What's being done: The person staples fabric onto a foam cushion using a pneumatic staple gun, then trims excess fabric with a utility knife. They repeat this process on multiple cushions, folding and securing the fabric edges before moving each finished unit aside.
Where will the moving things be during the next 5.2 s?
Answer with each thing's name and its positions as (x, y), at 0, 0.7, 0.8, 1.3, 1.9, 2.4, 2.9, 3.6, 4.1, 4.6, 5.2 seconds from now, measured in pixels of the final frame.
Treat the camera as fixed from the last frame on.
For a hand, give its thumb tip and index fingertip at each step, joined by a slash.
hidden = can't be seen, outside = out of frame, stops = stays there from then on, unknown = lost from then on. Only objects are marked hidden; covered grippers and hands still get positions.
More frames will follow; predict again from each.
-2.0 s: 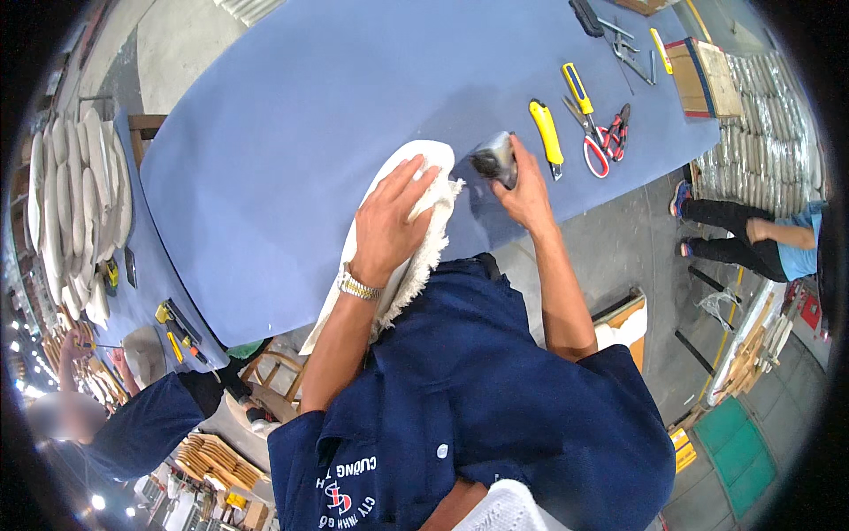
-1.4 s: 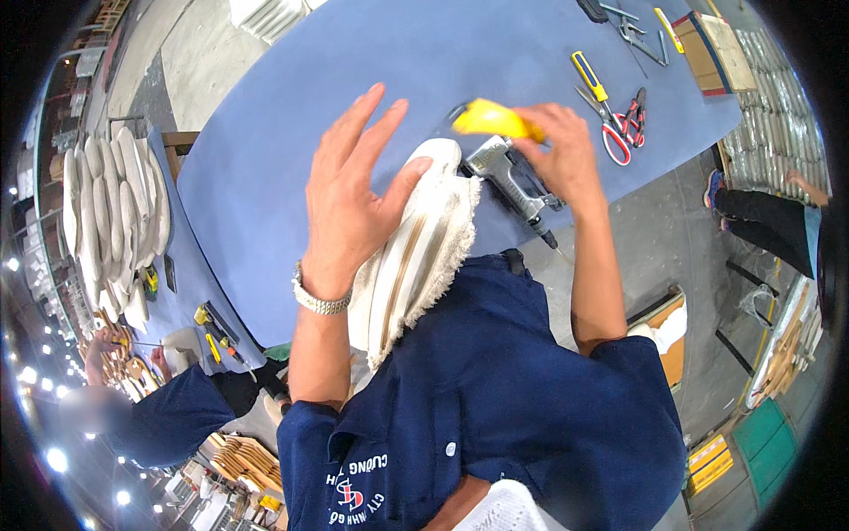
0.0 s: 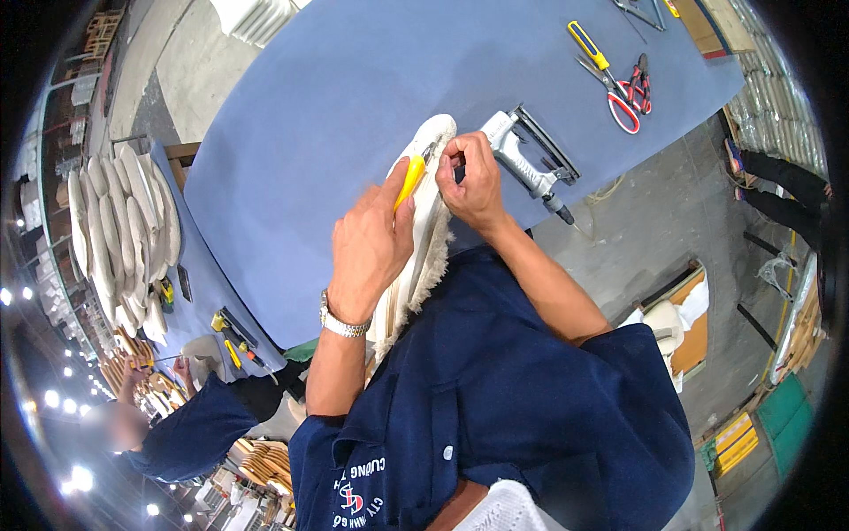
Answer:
cream fabric-covered cushion: (414, 239) (419, 241) (419, 241) (419, 249) (411, 238) (408, 238) (410, 230) (409, 235) (417, 226) (438, 220) (427, 224)
yellow utility knife: (410, 182) (423, 167) (423, 167) (428, 181) (408, 204) (419, 201) (438, 185) (428, 203) (426, 198) (433, 185) (436, 176)
left hand: (406, 201)/(401, 163) (416, 193)/(409, 155) (417, 189)/(410, 151) (426, 202)/(419, 166) (419, 220)/(398, 185) (429, 216)/(409, 175) (437, 213)/(426, 169) (433, 221)/(420, 179) (430, 216)/(418, 175) (431, 209)/(423, 163) (431, 203)/(424, 159)
right hand: (444, 158)/(448, 150) (444, 154)/(450, 147) (445, 152)/(450, 145) (458, 156)/(462, 151) (471, 158)/(474, 158) (468, 165)/(473, 161) (467, 163)/(472, 160) (506, 162)/(507, 158) (462, 164)/(473, 169) (456, 161)/(467, 167) (458, 156)/(467, 165)

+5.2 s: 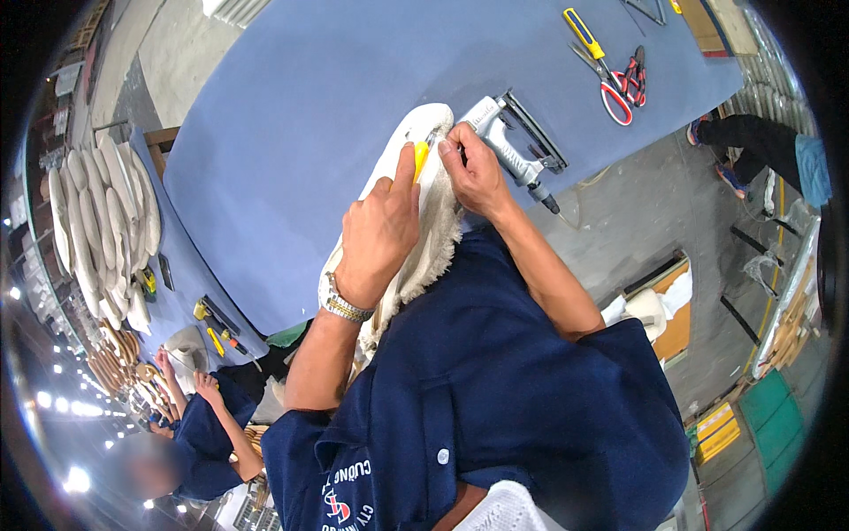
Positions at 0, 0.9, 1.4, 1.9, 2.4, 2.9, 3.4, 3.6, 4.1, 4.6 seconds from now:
cream fabric-covered cushion: (407, 223) (367, 229) (440, 240) (440, 240) (431, 244) (231, 256) (299, 257) (283, 284) (242, 317) (232, 337)
yellow utility knife: (418, 163) (390, 180) (374, 158) (535, 126) (579, 117) stops
left hand: (412, 190)/(406, 145) (395, 194)/(378, 157) (382, 182)/(356, 136) (524, 161)/(524, 109) (456, 124)/(442, 90) (179, 311)/(146, 299) (343, 272)/(323, 260) (332, 271)/(316, 257) (296, 301)/(298, 280) (306, 301)/(283, 292)
right hand: (442, 142)/(451, 151) (457, 145)/(458, 156) (572, 197)/(568, 209) (633, 147)/(608, 129) (572, 103)/(578, 102) (515, 116)/(503, 97) (374, 227)/(392, 225) (365, 253)/(383, 252) (291, 279)/(312, 269) (299, 280)/(304, 271)

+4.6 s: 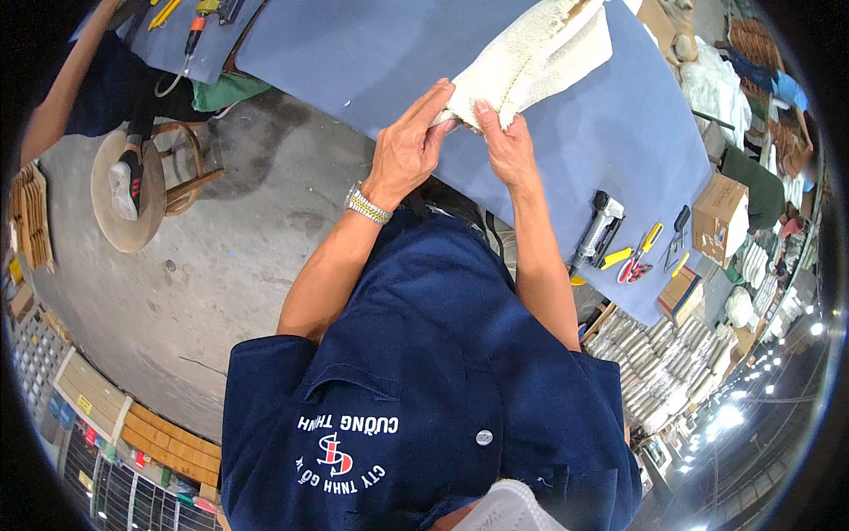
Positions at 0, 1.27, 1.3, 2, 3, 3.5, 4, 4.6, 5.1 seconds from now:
cream fabric-covered cushion: (528, 64) (549, 172) (552, 179) (606, 195) (632, 219) (635, 223) (623, 214) stops
yellow utility knife: (616, 259) (616, 259) (616, 259) (616, 259) (616, 259) (610, 254) (628, 179) (621, 180) (629, 201)
left hand: (448, 122)/(450, 86) (413, 213)/(416, 182) (409, 224)/(411, 194) (610, 123)/(608, 107) (596, 169)/(609, 158) (603, 168)/(615, 160) (606, 142)/(600, 135) (608, 156)/(620, 147) (609, 149)/(613, 145)
right hand: (475, 105)/(465, 102) (573, 141)/(588, 129) (578, 149)/(597, 137) (599, 140)/(607, 129) (599, 194)/(608, 178) (610, 245)/(614, 249) (608, 157)/(613, 156) (614, 148)/(604, 146) (627, 172)/(613, 171)

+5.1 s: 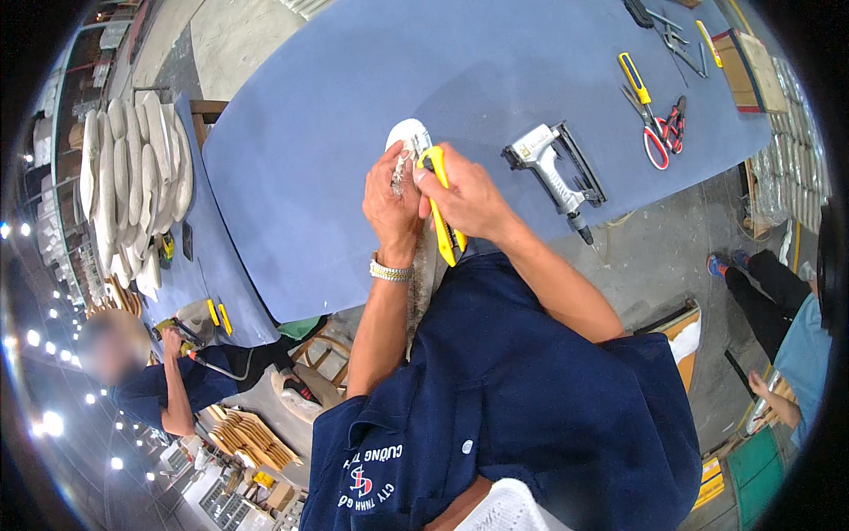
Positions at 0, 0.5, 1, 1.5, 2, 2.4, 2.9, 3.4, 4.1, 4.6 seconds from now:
cream fabric-covered cushion: (422, 239) (420, 239) (420, 240) (423, 237) (428, 233) (427, 234) (425, 240) (406, 236) (352, 169) (381, 197)
yellow utility knife: (439, 199) (437, 206) (434, 204) (437, 201) (448, 190) (448, 195) (444, 210) (456, 204) (315, 173) (358, 215)
left hand: (409, 164)/(405, 155) (398, 160)/(397, 153) (400, 162)/(398, 156) (402, 157)/(401, 152) (407, 155)/(403, 144) (407, 155)/(405, 147) (396, 156)/(397, 148) (410, 103)/(427, 125) (288, 276)/(312, 246) (400, 265)/(392, 245)
right hand: (418, 172)/(430, 174) (420, 180)/(428, 182) (418, 179)/(427, 180) (422, 174)/(437, 175) (426, 169)/(440, 170) (426, 179)/(438, 178) (423, 190)/(436, 176) (442, 171)/(438, 182) (327, 171)/(320, 152) (372, 199)/(354, 191)

